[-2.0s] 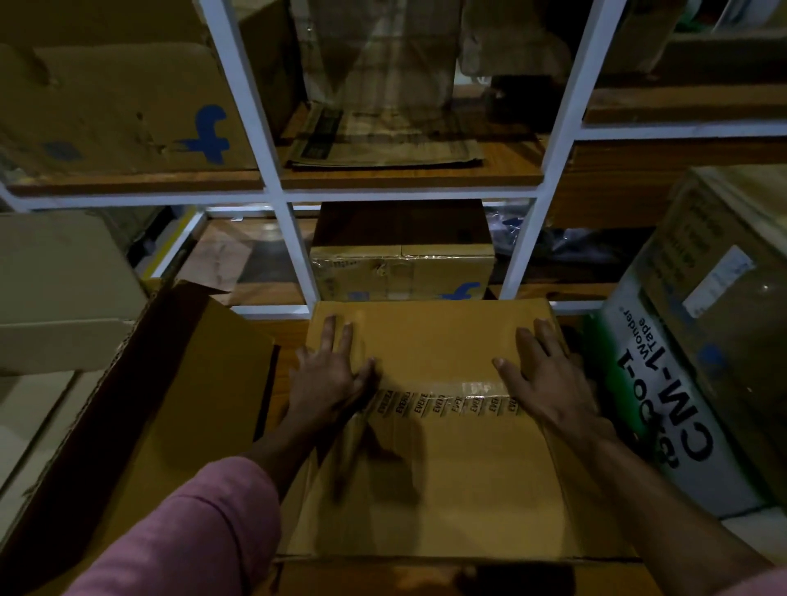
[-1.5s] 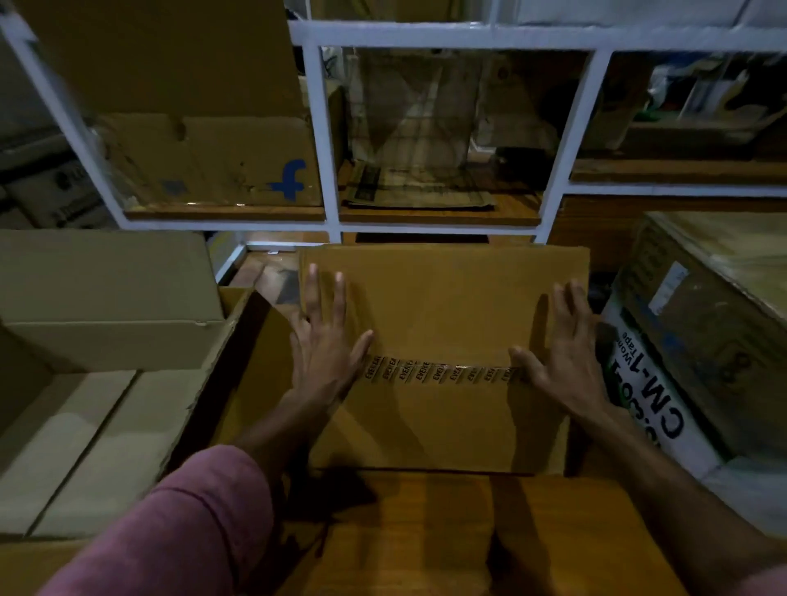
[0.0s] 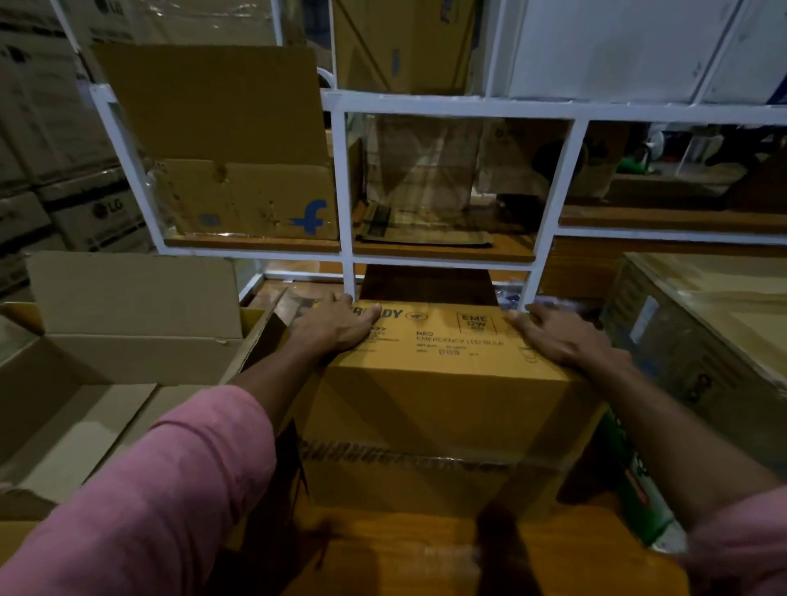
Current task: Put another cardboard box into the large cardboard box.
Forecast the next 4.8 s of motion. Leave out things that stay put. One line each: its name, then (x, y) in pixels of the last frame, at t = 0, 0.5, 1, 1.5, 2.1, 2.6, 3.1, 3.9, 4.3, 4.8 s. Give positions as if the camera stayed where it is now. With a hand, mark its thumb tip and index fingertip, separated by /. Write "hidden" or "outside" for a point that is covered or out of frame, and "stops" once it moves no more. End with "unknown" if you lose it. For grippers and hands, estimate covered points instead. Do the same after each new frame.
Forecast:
yellow-brown Eveready cardboard box: (445, 399) (445, 441) (437, 476) (438, 451) (455, 365) (471, 263) (320, 170) outside (12, 378) (67, 423)
left hand: (381, 305)/(346, 296) (366, 376)/(334, 367) (361, 511)/(334, 481) (375, 450)/(348, 420) (386, 366)/(363, 337) (368, 268)/(341, 229) (193, 182)/(152, 128) outside outside outside/(9, 391)
right hand: (508, 309)/(526, 305) (550, 384)/(564, 391) (528, 528)/(545, 505) (503, 458)/(519, 428) (523, 358)/(538, 341) (562, 282)/(588, 242) (428, 182)/(465, 139) (19, 300)/(84, 267) (61, 360)/(121, 343) (106, 419)/(145, 391)

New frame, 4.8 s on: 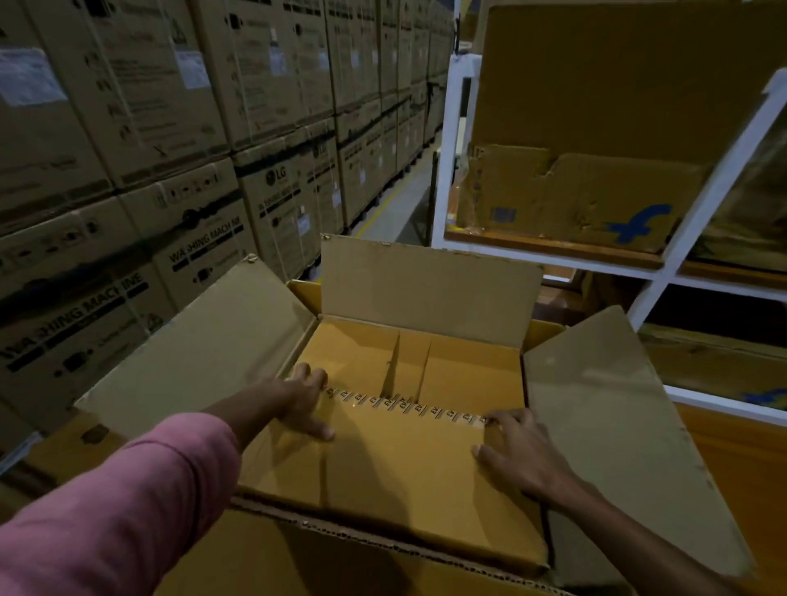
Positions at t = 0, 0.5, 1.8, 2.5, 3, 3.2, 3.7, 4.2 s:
yellow-brown Eveready cardboard box: (406, 430) (402, 442) (389, 441) (425, 431) (413, 451) (410, 454) (406, 450) (412, 423)
left hand: (332, 437)/(320, 375) (383, 424)/(373, 395) (382, 478)/(385, 451) (490, 467)/(489, 439) (411, 476)/(404, 461) (402, 466)/(394, 454) (425, 446)/(399, 449) (419, 421)/(397, 399)
right hand: (475, 444)/(489, 413) (443, 430)/(459, 418) (440, 423)/(454, 411) (533, 445)/(536, 428) (450, 489)/(457, 479) (442, 488)/(436, 473) (431, 433)/(421, 380) (448, 340)/(456, 299)

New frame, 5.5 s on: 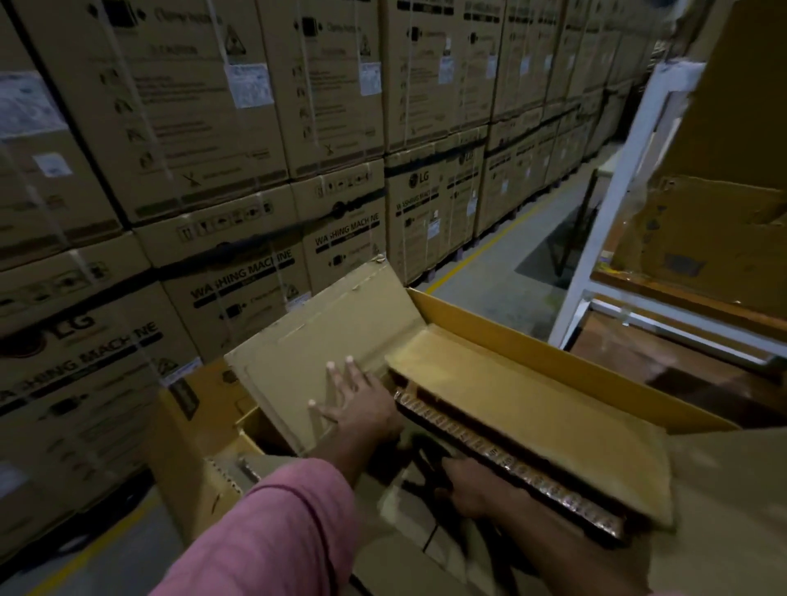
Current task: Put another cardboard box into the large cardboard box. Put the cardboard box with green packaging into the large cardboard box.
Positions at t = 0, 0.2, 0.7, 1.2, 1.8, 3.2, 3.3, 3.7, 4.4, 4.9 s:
yellow-brown Eveready cardboard box: (473, 504) (475, 506) (490, 476) (508, 470) (503, 488) (495, 475) (489, 476) (493, 483) (479, 396) (479, 396)
left hand: (401, 421)/(367, 370) (401, 417)/(370, 370) (431, 404)/(423, 380) (524, 341)/(523, 297) (508, 378)/(511, 328) (525, 389)/(513, 371) (532, 391)/(520, 370) (587, 428)/(568, 396) outside unknown
right hand: (435, 490)/(444, 477) (451, 495)/(454, 446) (507, 385)/(518, 335) (557, 359)/(580, 310) (565, 360)/(581, 308) (566, 384)/(573, 363) (572, 389)/(576, 373) (633, 411)/(634, 382) outside unknown

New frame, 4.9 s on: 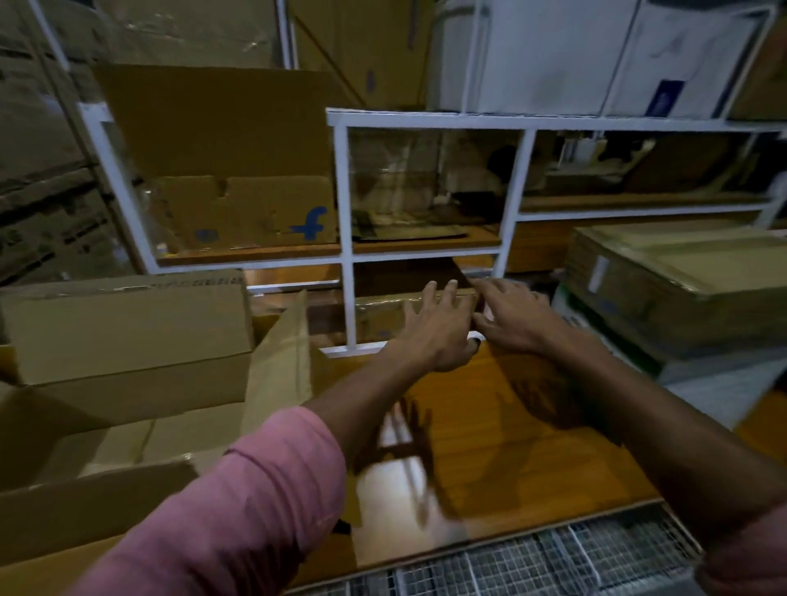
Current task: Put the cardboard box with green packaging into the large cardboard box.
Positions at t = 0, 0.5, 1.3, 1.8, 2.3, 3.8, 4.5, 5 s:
brown cardboard box with hazard label: (682, 283) (682, 283) (675, 308) (662, 308) (662, 308) (472, 357) (465, 356) (473, 360)
left hand: (476, 340)/(469, 292) (636, 282)/(622, 244) (647, 248)/(626, 238) (628, 249)/(612, 240) (623, 249)/(605, 247) (446, 362)/(418, 303) (446, 309)/(424, 300) (462, 322)/(437, 319)
right hand: (464, 313)/(471, 277) (627, 264)/(609, 237) (714, 242)/(704, 237) (719, 235)/(728, 238) (726, 237)/(736, 236) (541, 374)/(572, 323) (537, 312)/(547, 315) (538, 318)/(548, 315)

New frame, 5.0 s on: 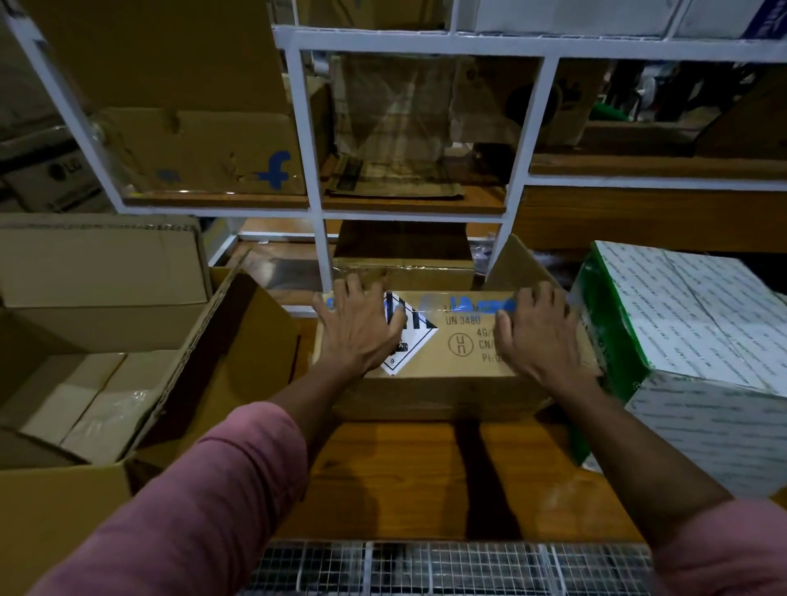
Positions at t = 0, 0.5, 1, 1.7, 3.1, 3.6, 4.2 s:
brown cardboard box with hazard label: (443, 344) (410, 390) (398, 384) (413, 378) (416, 390) (412, 394) (417, 390)
left hand: (398, 306)/(378, 297) (376, 389)/(359, 376) (376, 436)/(365, 414) (379, 371)/(369, 360) (338, 345)/(335, 343) (358, 373)/(333, 347) (361, 376)/(342, 345)
right hand: (500, 313)/(519, 309) (482, 411)/(505, 410) (462, 424)/(471, 416) (439, 379)/(442, 365) (437, 360)/(437, 361) (464, 366)/(473, 350) (471, 366)/(482, 348)

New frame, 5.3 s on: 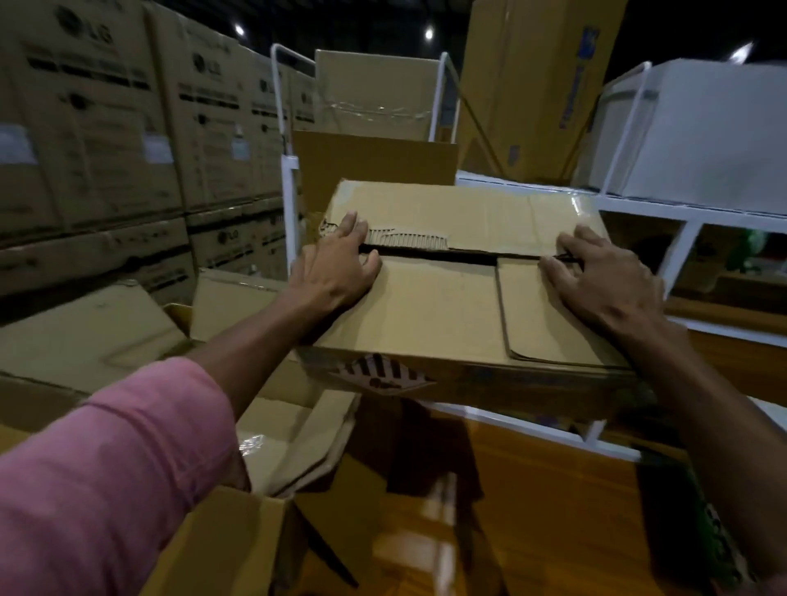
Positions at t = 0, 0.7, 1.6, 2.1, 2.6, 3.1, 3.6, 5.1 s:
brown cardboard box with hazard label: (467, 295) (218, 323) (212, 393) (205, 405) (210, 389) (237, 392) (245, 373) (204, 387)
left hand: (378, 249)/(365, 215) (157, 287)/(164, 255) (151, 392)/(180, 344) (151, 386)/(173, 362) (175, 384)/(177, 378) (232, 365)/(238, 354) (235, 401)/(230, 407) (192, 407)/(214, 380)
right hand: (549, 254)/(560, 244) (268, 289)/(296, 280) (258, 395)/(287, 374) (243, 399)/(261, 391) (244, 384)/(262, 346) (282, 354)/(298, 331) (287, 359)/(300, 339) (261, 389)/(264, 407)

